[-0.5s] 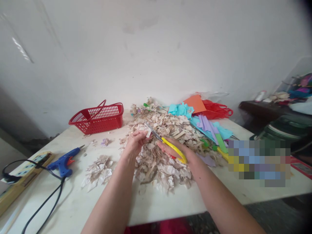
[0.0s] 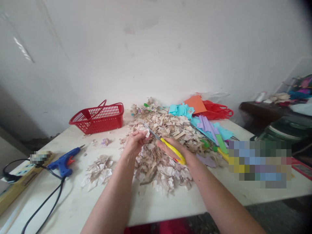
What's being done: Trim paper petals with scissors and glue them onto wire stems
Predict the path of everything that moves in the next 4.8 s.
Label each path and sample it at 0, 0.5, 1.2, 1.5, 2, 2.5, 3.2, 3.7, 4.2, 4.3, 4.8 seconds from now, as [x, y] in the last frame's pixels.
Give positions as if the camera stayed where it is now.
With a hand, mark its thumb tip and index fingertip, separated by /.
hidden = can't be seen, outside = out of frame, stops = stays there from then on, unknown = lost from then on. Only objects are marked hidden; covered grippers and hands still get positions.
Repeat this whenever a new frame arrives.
scissors with yellow and red handles: [164, 142] [168, 138] [172, 133] [169, 135] [170, 135] [171, 134] [174, 132] [173, 133] stops
small beige paper petal: [147, 133] [148, 133] [160, 138] [158, 140] [160, 143] [162, 144] [157, 141] [150, 136] hidden hidden hidden
left hand: [147, 133]/[146, 133] [148, 134]/[148, 133] [153, 133]/[155, 135] [155, 134]/[155, 135] [158, 141]/[155, 143] [160, 145]/[155, 149] [156, 140]/[155, 143] [149, 134]/[148, 137] [120, 144]/[120, 143] [104, 152]/[103, 152] [98, 146]/[95, 150]

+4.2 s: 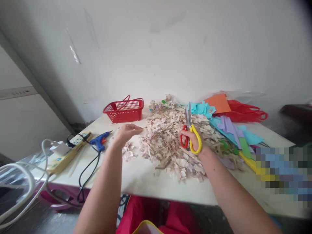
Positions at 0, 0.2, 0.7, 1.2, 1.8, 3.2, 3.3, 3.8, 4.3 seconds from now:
scissors with yellow and red handles: [191, 129] [191, 129] [191, 129] [193, 127] [189, 127] [186, 127] [186, 126] [184, 126] [182, 129]
left hand: [143, 131]/[142, 131] [129, 136]/[128, 136] [125, 131]/[122, 133] [167, 135]/[166, 136] [183, 143]/[185, 141] [178, 135]/[176, 132] [178, 136]/[176, 133] [175, 130]/[173, 135] [175, 132]/[173, 138]
right hand: [181, 131]/[181, 129] [182, 131]/[182, 128] [182, 131]/[183, 127] [188, 126]/[185, 125] [189, 132]/[190, 125] [180, 132]/[182, 122] [179, 131]/[181, 122] [178, 133]/[179, 125] [177, 135]/[177, 128]

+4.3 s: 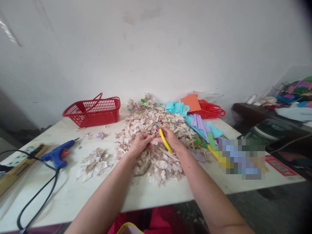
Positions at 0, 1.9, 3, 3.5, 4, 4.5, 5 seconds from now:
scissors with yellow and red handles: [160, 131] [180, 122] [177, 125] [165, 127] [171, 125] [176, 123] [166, 128]
crumpled beige paper piece with trailing strips: hidden hidden hidden [154, 145] [147, 136] [149, 139] [153, 139]
left hand: [154, 135]/[152, 141] [153, 137]/[150, 141] [154, 140]/[153, 140] [153, 139]/[153, 132] [141, 134]/[142, 129] [146, 132]/[142, 123] [152, 135]/[143, 123]
right hand: [156, 138]/[155, 130] [175, 126]/[176, 122] [171, 129]/[173, 126] [160, 133]/[159, 127] unknown

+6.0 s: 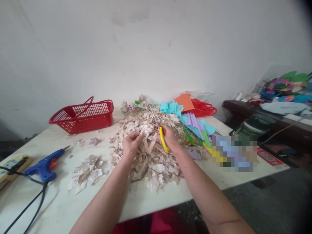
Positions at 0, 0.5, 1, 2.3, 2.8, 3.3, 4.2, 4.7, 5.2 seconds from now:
scissors with yellow and red handles: [160, 129] [169, 125] hidden [161, 131] [158, 132] [158, 131] [160, 131] [160, 131] [154, 134]
crumpled beige paper piece with trailing strips: [146, 133] [138, 132] [141, 132] [149, 134] [147, 134] [148, 134] [147, 138] [144, 134] [130, 124]
left hand: [144, 134]/[143, 135] [138, 132]/[137, 132] [141, 133]/[139, 134] [146, 137]/[147, 132] [147, 136]/[146, 134] [148, 137]/[148, 137] [144, 137]/[145, 143] [144, 137]/[143, 135] [131, 131]/[129, 132]
right hand: [156, 136]/[155, 127] [159, 131]/[161, 122] unknown

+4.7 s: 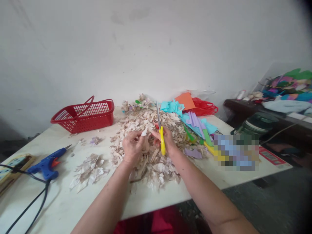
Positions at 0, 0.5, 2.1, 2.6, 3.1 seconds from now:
scissors with yellow and red handles: [161, 130] [154, 133] [152, 141] stops
crumpled beige paper piece with trailing strips: [145, 133] [131, 123] stops
left hand: [144, 136]/[144, 134] [132, 130]/[130, 131] stops
right hand: [153, 132]/[154, 126] [150, 139]/[151, 138] [149, 145]/[153, 147] [149, 143]/[154, 146] [147, 146]/[153, 149]

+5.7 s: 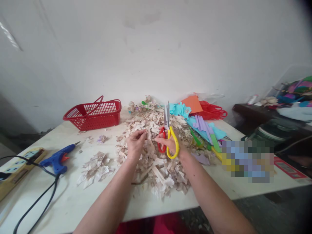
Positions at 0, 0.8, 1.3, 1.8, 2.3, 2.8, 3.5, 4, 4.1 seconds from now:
scissors with yellow and red handles: hidden [162, 134] [168, 131] [166, 132] [166, 133] [165, 133] [165, 132] [159, 138] [158, 139]
crumpled beige paper piece with trailing strips: [148, 136] [154, 133] [154, 131] [150, 138] [152, 144] [152, 143] [151, 142] [141, 131] [140, 131]
left hand: [147, 133]/[146, 131] [155, 136]/[154, 133] [150, 136]/[148, 136] [148, 135]/[146, 135] [152, 141]/[151, 140] [156, 142]/[155, 140] [155, 138]/[152, 141] [142, 131]/[140, 133] [140, 131]/[138, 133]

